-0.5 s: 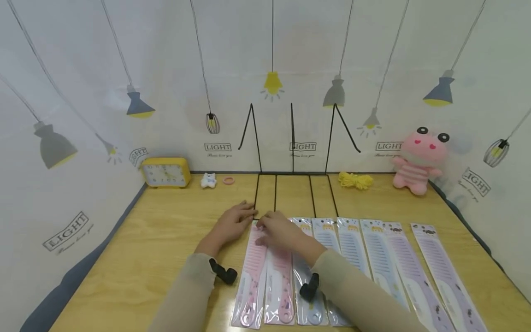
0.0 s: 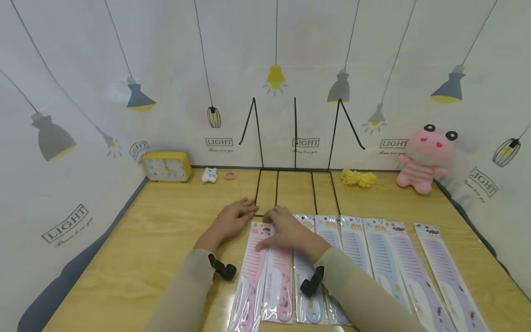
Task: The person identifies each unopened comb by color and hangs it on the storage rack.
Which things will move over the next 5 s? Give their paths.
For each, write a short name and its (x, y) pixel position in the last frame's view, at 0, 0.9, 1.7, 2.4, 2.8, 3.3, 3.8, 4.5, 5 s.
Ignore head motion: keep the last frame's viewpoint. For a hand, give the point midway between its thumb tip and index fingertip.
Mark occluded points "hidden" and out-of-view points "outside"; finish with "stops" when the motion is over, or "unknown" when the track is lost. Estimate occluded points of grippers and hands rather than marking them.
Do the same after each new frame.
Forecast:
pink comb in plastic packaging: (251, 275) (248, 268) (261, 202) (256, 187) (256, 179) (253, 150) stops
right hand: (261, 230) (263, 212) (258, 154) (244, 143) (247, 137) (253, 116) (261, 132) (271, 203) (283, 219)

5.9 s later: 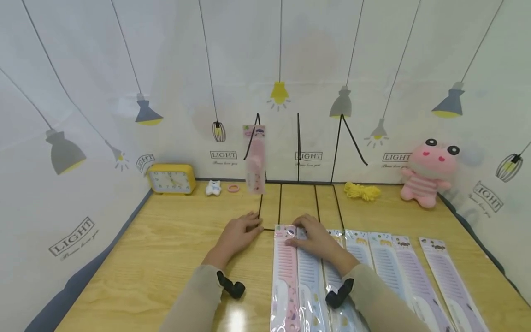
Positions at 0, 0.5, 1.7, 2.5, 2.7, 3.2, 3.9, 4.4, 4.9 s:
pink comb in plastic packaging: (285, 279) (281, 282) (282, 280) (284, 264) (286, 258) (281, 235) (266, 213) (257, 201) (256, 199)
right hand: (288, 230) (285, 230) (287, 230) (296, 212) (301, 205) (291, 183) (266, 169) (257, 161) (255, 157)

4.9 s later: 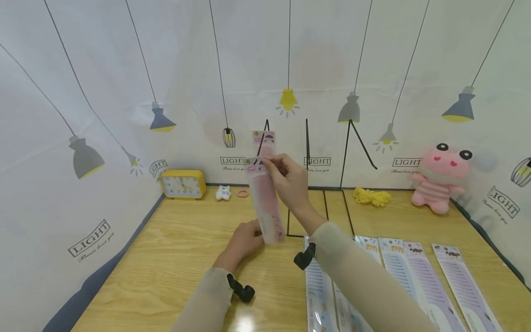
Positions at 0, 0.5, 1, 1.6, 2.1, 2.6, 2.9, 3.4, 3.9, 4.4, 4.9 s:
pink comb in plastic packaging: (266, 203) (269, 186) (266, 173) stops
right hand: (265, 162) (269, 149) (270, 142) (277, 171) (292, 204) (312, 229) (318, 236) (318, 238) (319, 239) (321, 239) (323, 236)

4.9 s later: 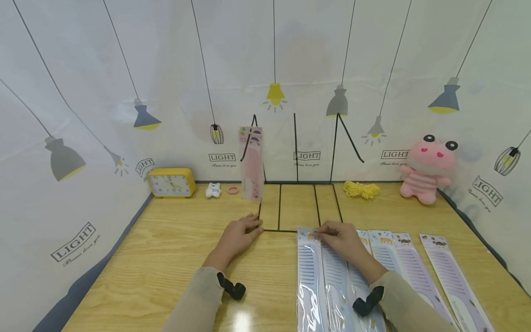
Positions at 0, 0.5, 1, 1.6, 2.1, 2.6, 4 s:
blue comb in plastic packaging: (311, 281) (311, 277) (311, 266) (303, 227) (293, 206) (296, 196) (293, 168)
right hand: (313, 231) (316, 224) (320, 208) (311, 182) (304, 164) (304, 158) (309, 150)

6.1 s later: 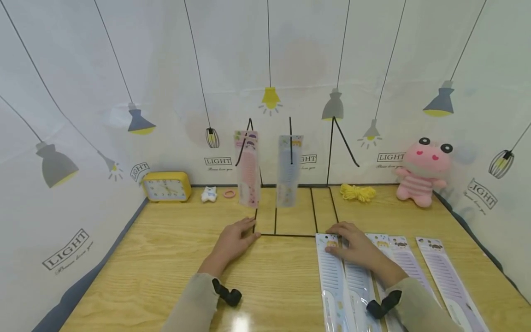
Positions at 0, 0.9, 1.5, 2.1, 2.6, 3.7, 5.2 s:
blue comb in plastic packaging: (334, 286) (331, 282) (332, 276) (331, 275) (330, 270) (289, 210) (289, 176)
right hand: (324, 236) (329, 230) (332, 222) (332, 222) (332, 215) (297, 168) (294, 141)

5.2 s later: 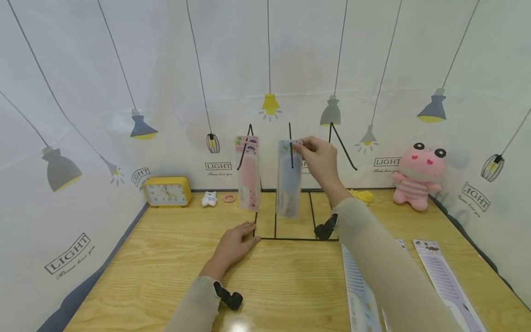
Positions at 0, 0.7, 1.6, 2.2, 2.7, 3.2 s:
right hand: (293, 146) (295, 145) (327, 193) (353, 231) (351, 237) (352, 238)

